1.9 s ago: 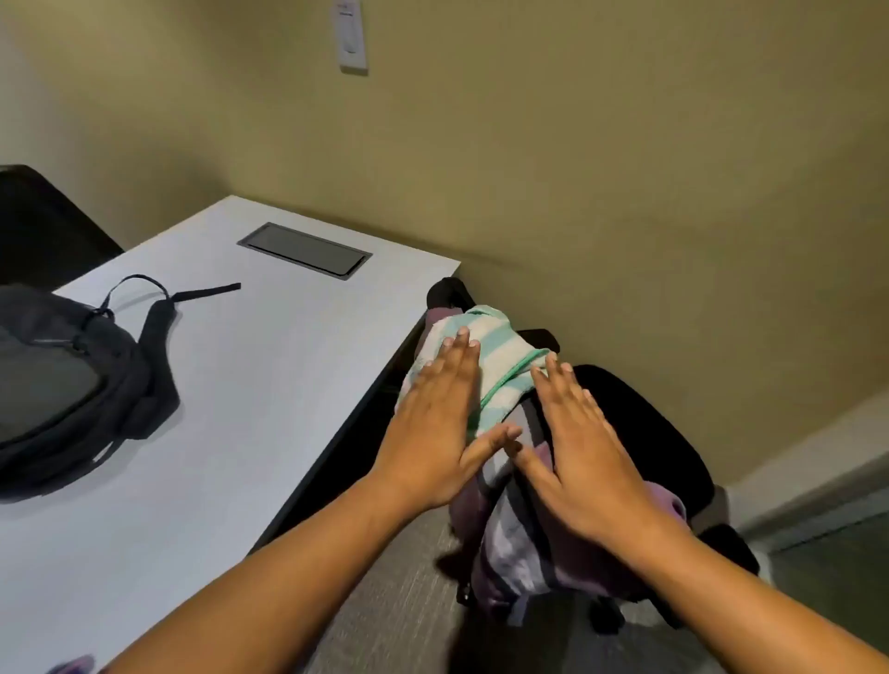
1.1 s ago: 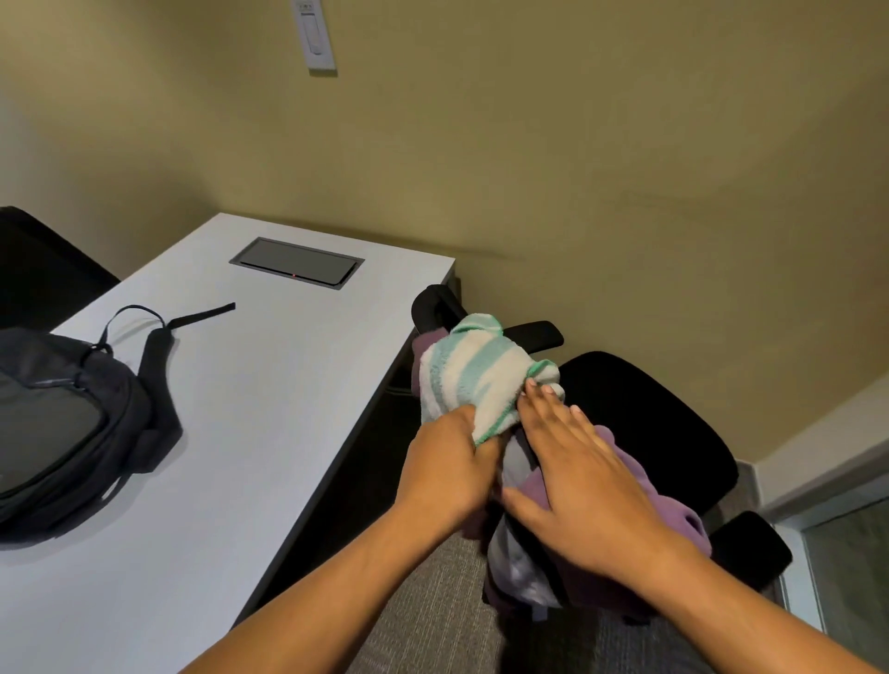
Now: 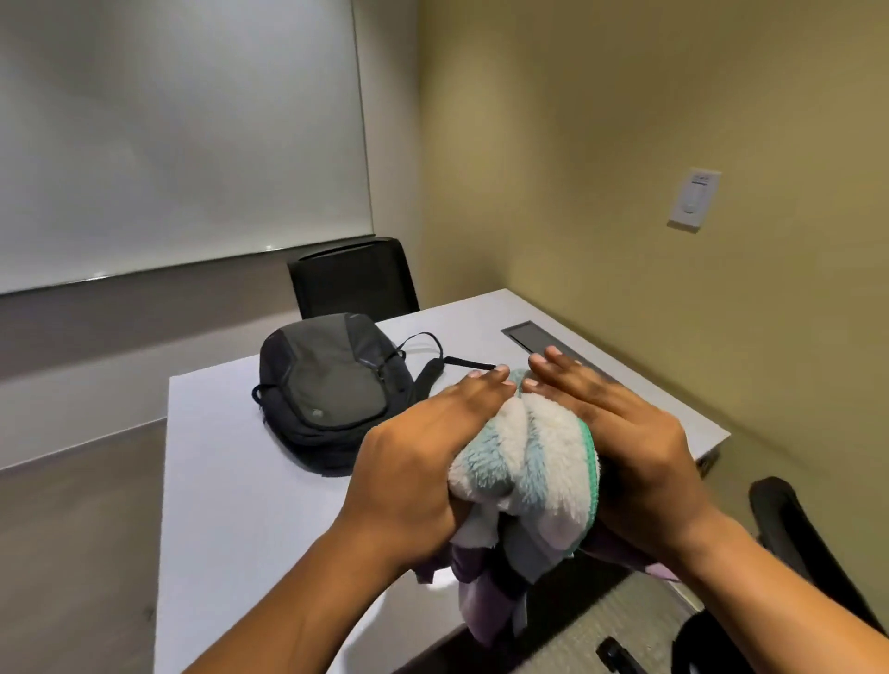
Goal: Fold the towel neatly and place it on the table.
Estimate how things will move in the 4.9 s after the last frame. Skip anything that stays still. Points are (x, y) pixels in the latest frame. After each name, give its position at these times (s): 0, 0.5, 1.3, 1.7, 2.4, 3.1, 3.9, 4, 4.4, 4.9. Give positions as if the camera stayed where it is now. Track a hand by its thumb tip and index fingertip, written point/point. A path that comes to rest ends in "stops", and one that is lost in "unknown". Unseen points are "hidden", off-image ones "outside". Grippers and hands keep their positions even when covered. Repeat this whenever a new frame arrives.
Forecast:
green and white striped towel: (525, 459) (394, 417) (416, 455) (416, 448) (395, 429) (354, 449) (286, 458) (279, 447) (292, 407) (349, 483)
purple shirt with gray stripes: (517, 570) (377, 456) (475, 427) (479, 439) (520, 418) (493, 408) stops
left hand: (493, 456)/(505, 374) (353, 431)/(378, 368) (480, 476)/(433, 451) (417, 461)/(409, 445) (366, 445)/(354, 429) (334, 430)/(336, 414) (162, 489)/(160, 472) (142, 460)/(141, 458) (70, 432)/(83, 410) (203, 456)/(206, 454)
right hand: (538, 431)/(527, 379) (408, 398)/(393, 372) (463, 507)/(440, 448) (476, 496)/(451, 451) (535, 435)/(528, 405) (357, 442)/(339, 425) (411, 419)/(388, 404) (421, 396)/(400, 384) (447, 340)/(426, 331) (422, 379)/(427, 380)

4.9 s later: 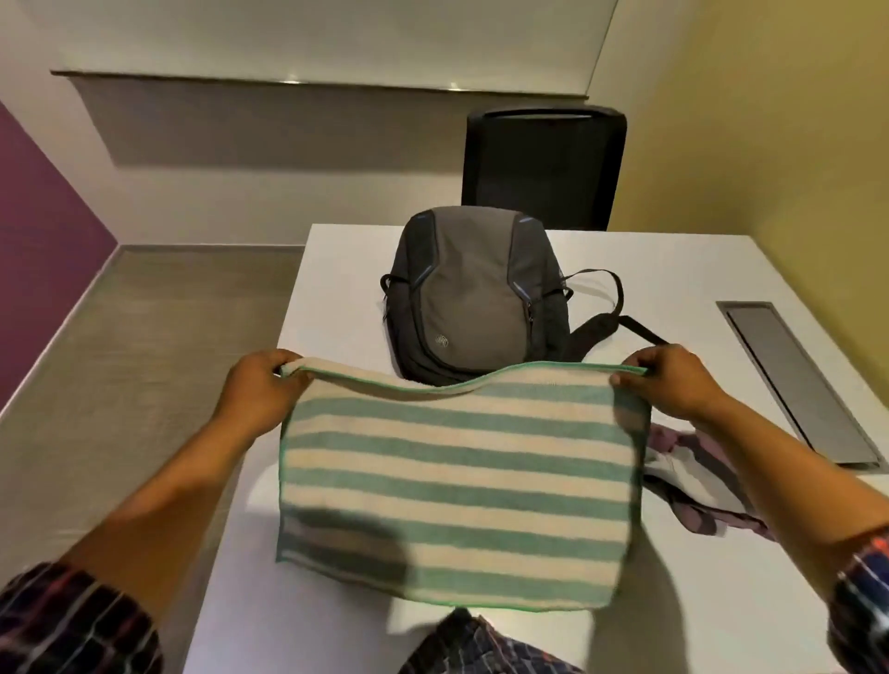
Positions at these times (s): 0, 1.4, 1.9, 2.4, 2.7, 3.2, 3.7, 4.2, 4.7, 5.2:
green and white striped towel: (461, 486) (458, 520) (458, 530) (383, 554) (385, 554) (393, 551) (412, 548) (437, 523) (475, 533) (473, 534)
left hand: (310, 374)/(314, 371) (338, 526)/(307, 503) (326, 539)/(322, 525) (226, 588)/(230, 547) (250, 581)/(252, 549) (251, 566)/(247, 549) (300, 565)/(278, 521) (452, 568)/(459, 539) (430, 565)/(419, 521) (432, 573)/(420, 517)
right hand: (610, 380)/(617, 385) (536, 530)/(547, 492) (498, 544)/(511, 493) (451, 551)/(480, 491) (525, 505)/(544, 498) (542, 477)/(549, 486) (444, 552)/(455, 501) (441, 521)/(438, 546) (545, 519)/(541, 503) (480, 540)/(486, 489)

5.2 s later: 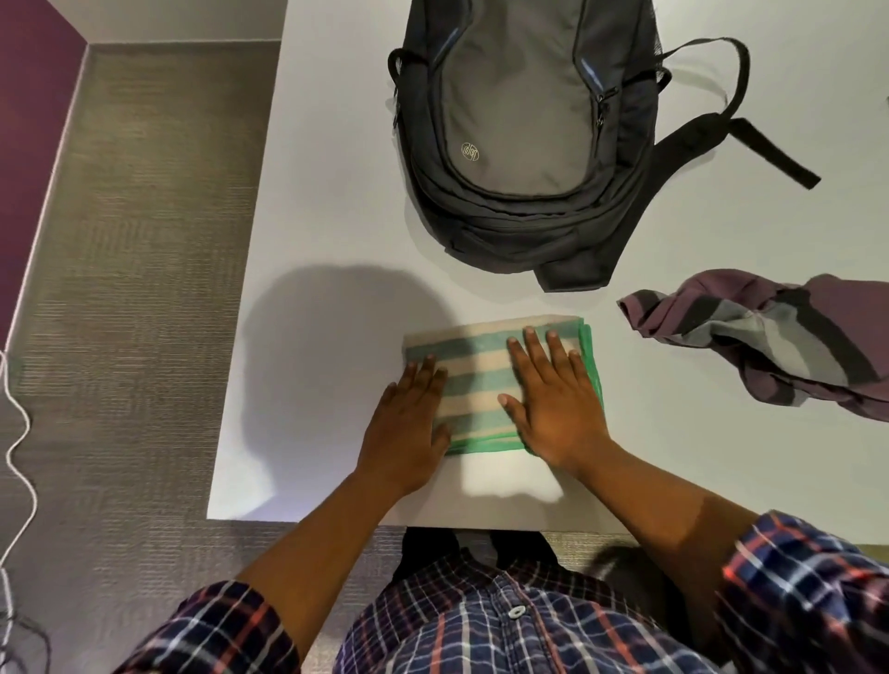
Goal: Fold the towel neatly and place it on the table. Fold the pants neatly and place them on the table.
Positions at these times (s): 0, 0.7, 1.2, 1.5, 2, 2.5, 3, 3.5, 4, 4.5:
green and white striped towel: (497, 385) (464, 395) (511, 394) (517, 395) (503, 411) (524, 377) (745, 168) (755, 190) (758, 206) (758, 206)
purple shirt with gray stripes: (778, 338) (778, 338) (778, 338) (778, 338) (778, 338) (778, 338) (778, 338) (778, 338) (778, 338) (799, 340)
left hand: (449, 421)/(438, 364) (421, 395)/(422, 395) (484, 389)/(478, 357) (501, 425)/(489, 368) (490, 394)/(484, 399) (520, 339)/(546, 346) (561, 341)/(509, 292) (546, 376)/(497, 323) (555, 378)/(508, 315) (519, 381)/(496, 326)
right hand: (505, 392)/(517, 339) (461, 404)/(461, 362) (526, 390)/(537, 370) (486, 388)/(490, 333) (484, 412)/(492, 359) (493, 441)/(530, 346) (742, 234)/(778, 144) (683, 222)/(733, 186) (692, 250)/(732, 204) (715, 375)/(699, 358)

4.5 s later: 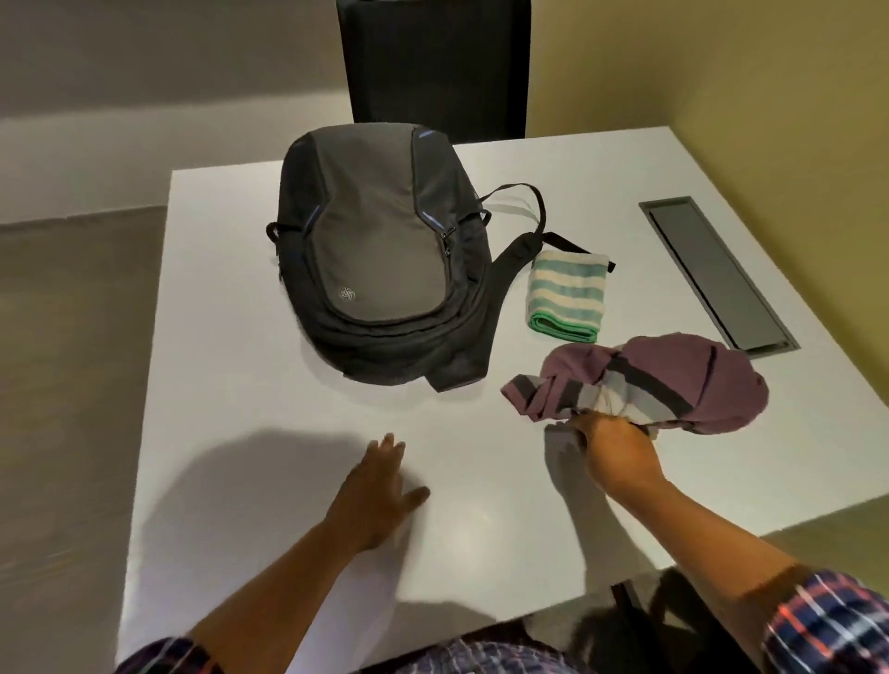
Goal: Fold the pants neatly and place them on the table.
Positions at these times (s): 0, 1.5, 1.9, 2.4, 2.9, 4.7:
purple shirt with gray stripes: (639, 385) (337, 461) (260, 317) (269, 250) (192, 433) (475, 448)
left hand: (424, 483)/(396, 435) (244, 253)/(100, 29) outside outside unknown
right hand: (582, 433)/(569, 420) (286, 237)/(173, 155) unknown

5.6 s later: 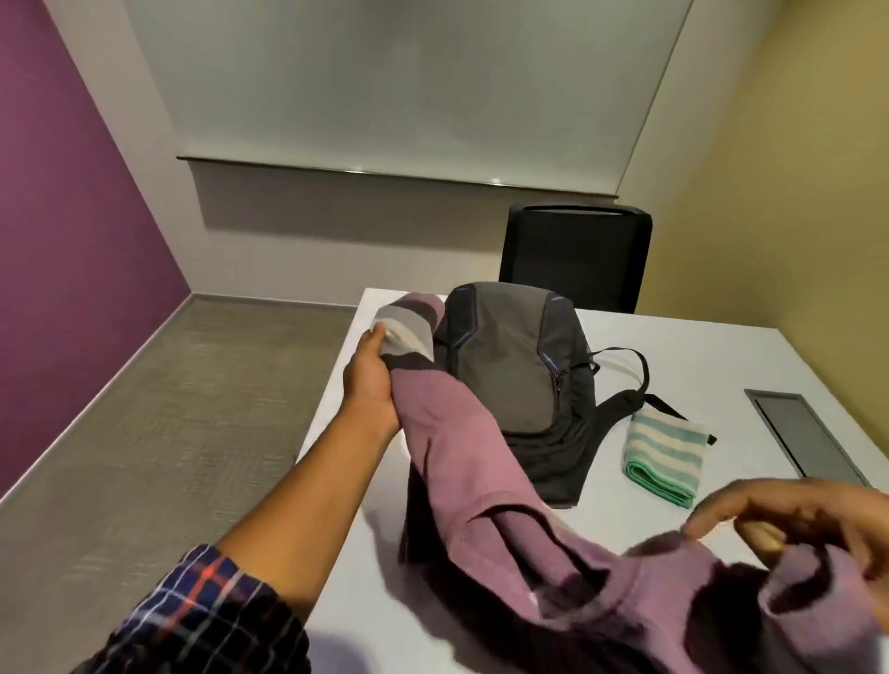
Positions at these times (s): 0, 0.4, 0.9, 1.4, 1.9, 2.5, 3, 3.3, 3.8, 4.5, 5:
purple shirt with gray stripes: (554, 494) (546, 468) (515, 490) (529, 486) (519, 486) (491, 482) (498, 443) (530, 419) (507, 334) (477, 140) (440, 382)

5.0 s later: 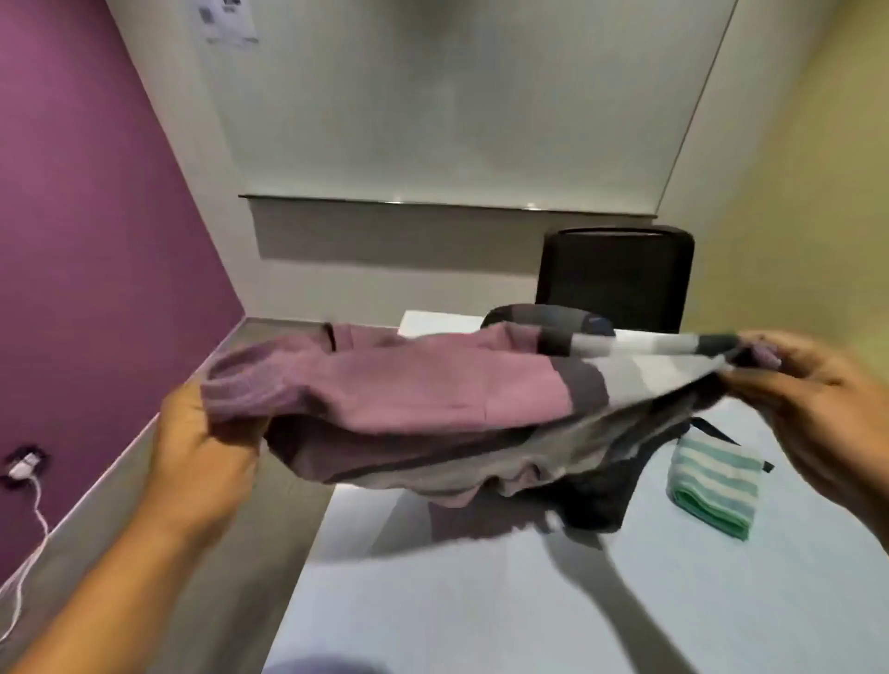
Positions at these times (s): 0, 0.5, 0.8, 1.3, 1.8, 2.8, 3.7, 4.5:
purple shirt with gray stripes: (479, 410) (449, 579) (444, 576) (445, 623) (449, 609) (453, 623) (467, 616) (440, 642)
left hand: (285, 360)/(309, 333) outside/(375, 665) (387, 658)/(398, 661) (401, 566)/(419, 562) (381, 503)/(365, 487) outside/(412, 668) (421, 660)/(421, 659) (430, 644)/(397, 593)
right hand: (711, 369)/(696, 344) (556, 533)/(541, 535) (447, 630)/(440, 558) outside (487, 624)/(479, 587) outside (496, 642)/(510, 604) (438, 604)/(452, 553)

